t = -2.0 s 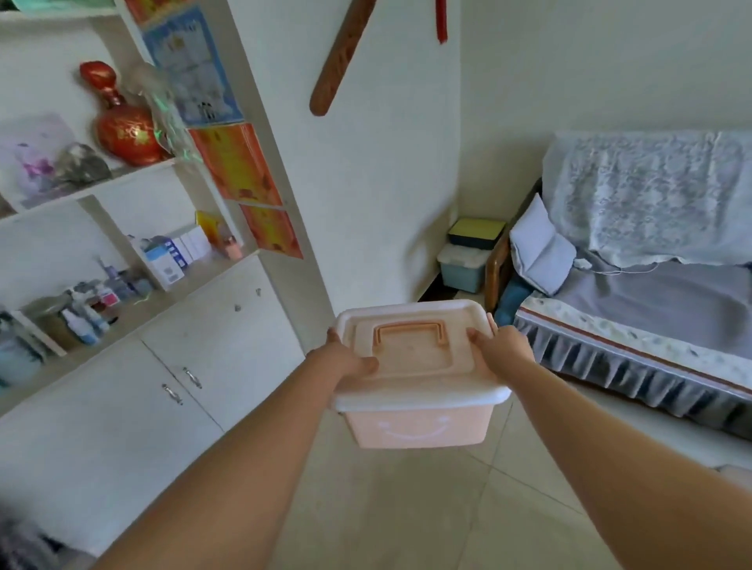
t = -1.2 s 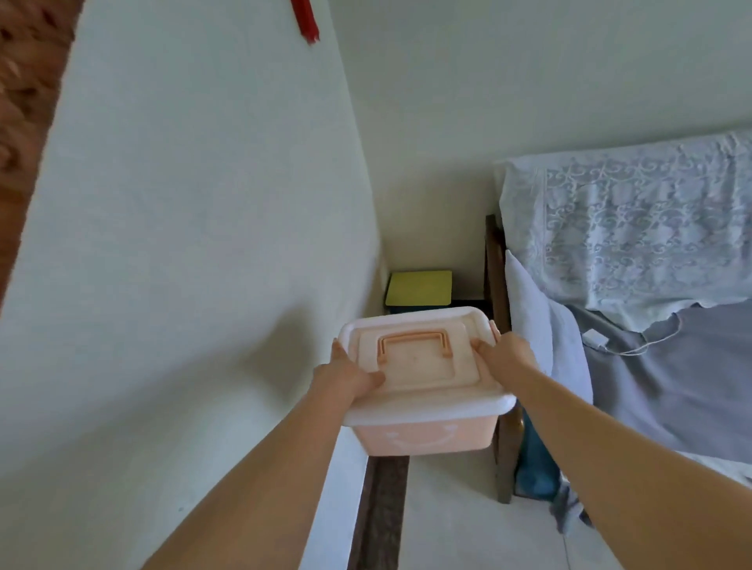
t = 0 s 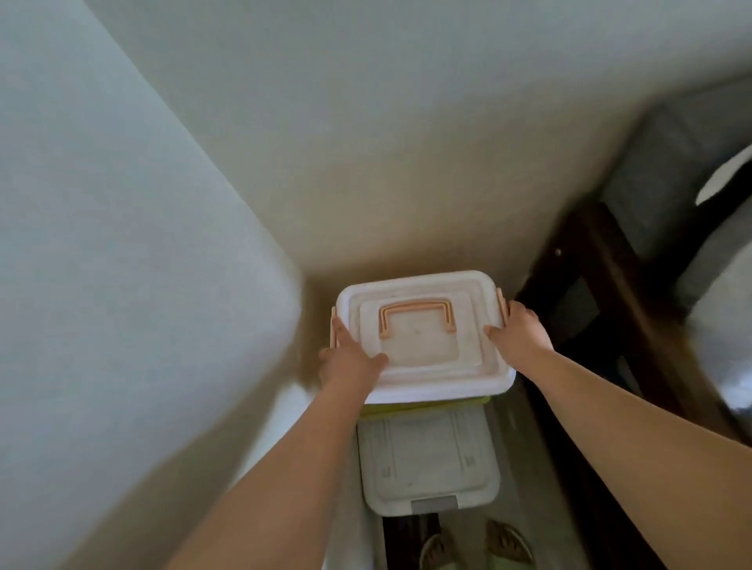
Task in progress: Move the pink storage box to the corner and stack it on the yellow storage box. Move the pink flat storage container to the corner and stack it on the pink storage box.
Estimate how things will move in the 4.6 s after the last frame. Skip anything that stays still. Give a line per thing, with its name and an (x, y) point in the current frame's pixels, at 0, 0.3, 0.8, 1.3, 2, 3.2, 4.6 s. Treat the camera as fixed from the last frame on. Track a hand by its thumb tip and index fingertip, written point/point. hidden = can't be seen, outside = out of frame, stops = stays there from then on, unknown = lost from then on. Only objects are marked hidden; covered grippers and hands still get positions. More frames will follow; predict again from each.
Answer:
pink storage box with white lid and handle: (421, 336) (415, 336) (413, 330) (401, 342) stops
left hand: (381, 354)/(329, 312) (386, 352)/(339, 320) (409, 345)/(366, 308) outside unknown
right hand: (486, 325)/(506, 309) (465, 321)/(480, 312) (483, 341)/(509, 307) outside unknown

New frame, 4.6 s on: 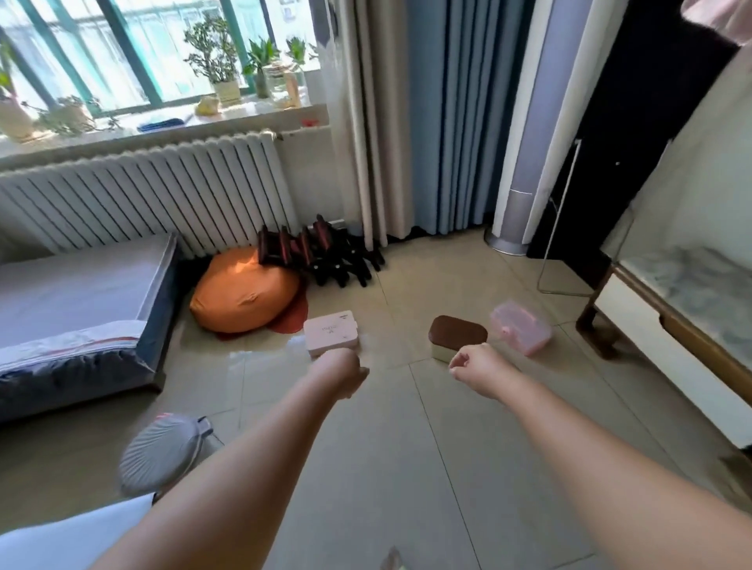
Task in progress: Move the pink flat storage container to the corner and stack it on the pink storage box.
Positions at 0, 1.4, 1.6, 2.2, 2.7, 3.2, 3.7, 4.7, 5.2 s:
flat pink COTTON container: (331, 333) (331, 326) (329, 325) (248, 276) (110, 459) hidden hidden hidden hidden
left hand: (364, 363)/(353, 373) (321, 330)/(303, 332) (317, 332)/(302, 333) (240, 288)/(210, 305) (115, 514)/outside unknown
right hand: (450, 365)/(448, 366) (348, 329)/(355, 327) (346, 328)/(356, 324) unknown

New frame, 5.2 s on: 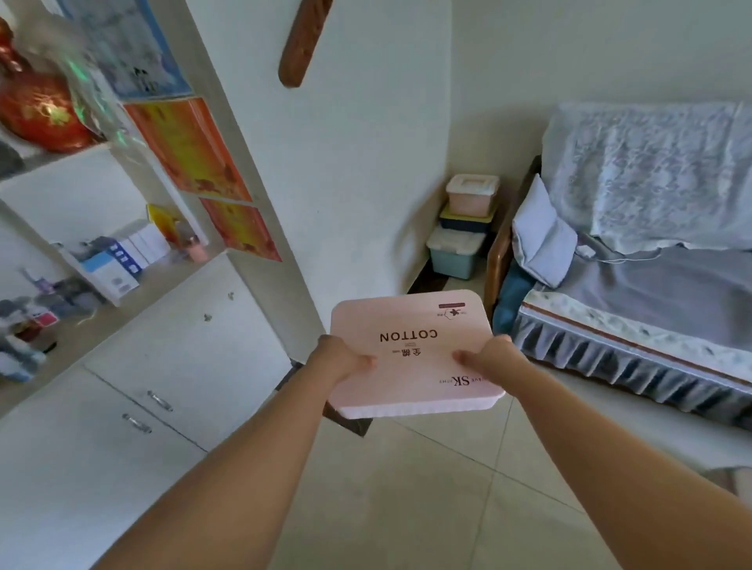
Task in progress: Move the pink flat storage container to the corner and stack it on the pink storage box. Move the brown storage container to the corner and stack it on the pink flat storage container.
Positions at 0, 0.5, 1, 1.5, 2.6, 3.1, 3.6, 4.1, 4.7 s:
flat pink COTTON container: (415, 351) (440, 209) (454, 159) (469, 148) (476, 153) (475, 139) hidden hidden hidden
left hand: (379, 360)/(344, 349) (415, 211)/(399, 216) (441, 160)/(425, 167) (459, 154)/(445, 158) (468, 172)/(463, 167) (488, 161)/(484, 166) (587, 199)/(584, 205) outside unknown
right hand: (455, 352)/(495, 347) (464, 214)/(491, 223) (471, 165)/(492, 174) (484, 158)/(498, 165) (486, 172)/(498, 173) (501, 158)/(514, 164) (580, 208)/(583, 220) outside unknown

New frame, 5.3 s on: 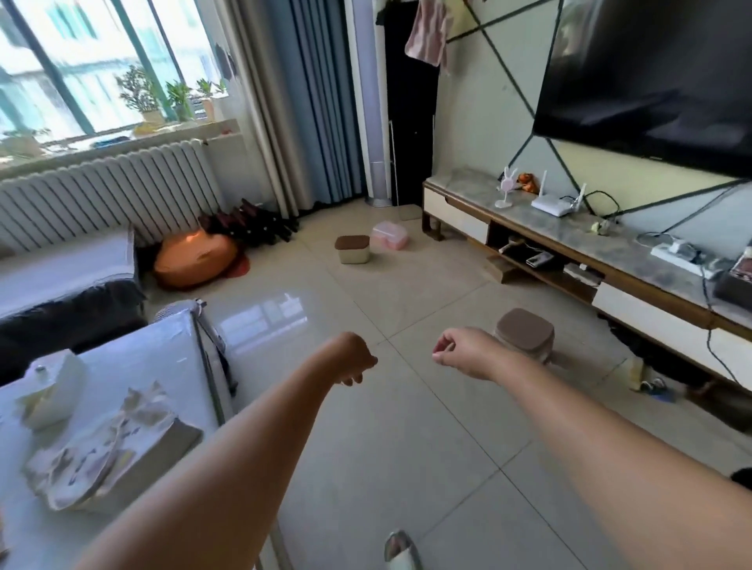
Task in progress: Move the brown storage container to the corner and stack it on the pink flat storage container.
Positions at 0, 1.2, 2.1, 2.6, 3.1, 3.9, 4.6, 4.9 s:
cream container with brown lid: (353, 248) (353, 248) (353, 248) (354, 249) (335, 216) (274, 162) (337, 227) (372, 264)
left hand: (375, 358)/(364, 368) (354, 168)/(349, 178) (343, 206)/(339, 209) (347, 241)/(334, 243) (329, 207)/(317, 216) (273, 148)/(262, 169) (345, 202)/(366, 236) (384, 221)/(421, 280)
right hand: (433, 354)/(435, 354) (378, 165)/(379, 169) (361, 205)/(362, 207) (361, 242)/(370, 243) (342, 207)/(350, 208) (279, 141)/(276, 148) (325, 192)/(309, 210) (353, 227)/(331, 253)

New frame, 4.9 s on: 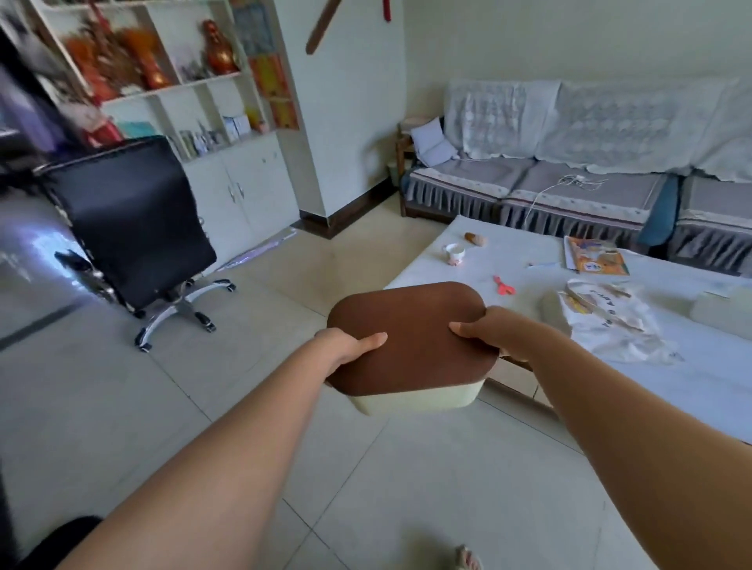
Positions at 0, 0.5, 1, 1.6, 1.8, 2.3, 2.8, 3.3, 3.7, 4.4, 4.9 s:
cream container with brown lid: (411, 346) (313, 237) (285, 178) (307, 132) (314, 122) (346, 99) (376, 87) (399, 86) (411, 90) (413, 96) (411, 89)
left hand: (395, 328)/(343, 342) (296, 220)/(271, 245) (274, 162)/(258, 180) (299, 121)/(285, 132) (308, 111)/(294, 122) (344, 94)/(334, 100) (375, 84)/(366, 90) (397, 86)/(389, 92) (407, 93)/(401, 97) (409, 102)/(405, 97) (426, 93)/(428, 92)
right hand: (441, 321)/(464, 322) (326, 214)/(344, 219) (296, 163)/(312, 172) (315, 121)/(326, 129) (322, 112)/(332, 120) (355, 93)/(362, 102) (384, 83)/(391, 90) (406, 84)/(413, 90) (417, 92)/(424, 96) (421, 101)/(429, 102) (430, 90)/(436, 92)

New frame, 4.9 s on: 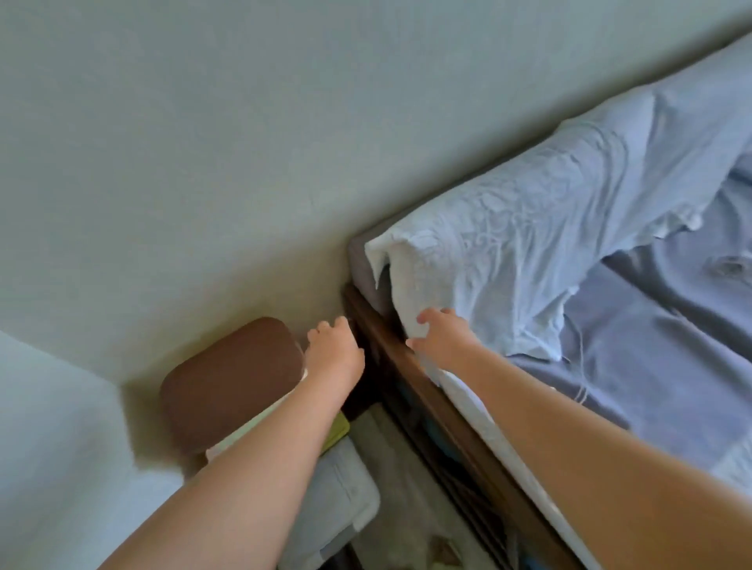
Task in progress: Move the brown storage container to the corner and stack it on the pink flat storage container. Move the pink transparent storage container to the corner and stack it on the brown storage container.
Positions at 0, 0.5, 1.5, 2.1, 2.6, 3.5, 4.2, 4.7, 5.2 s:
left hand: (359, 347)/(340, 327) outside unknown
right hand: (410, 337)/(420, 316) outside unknown

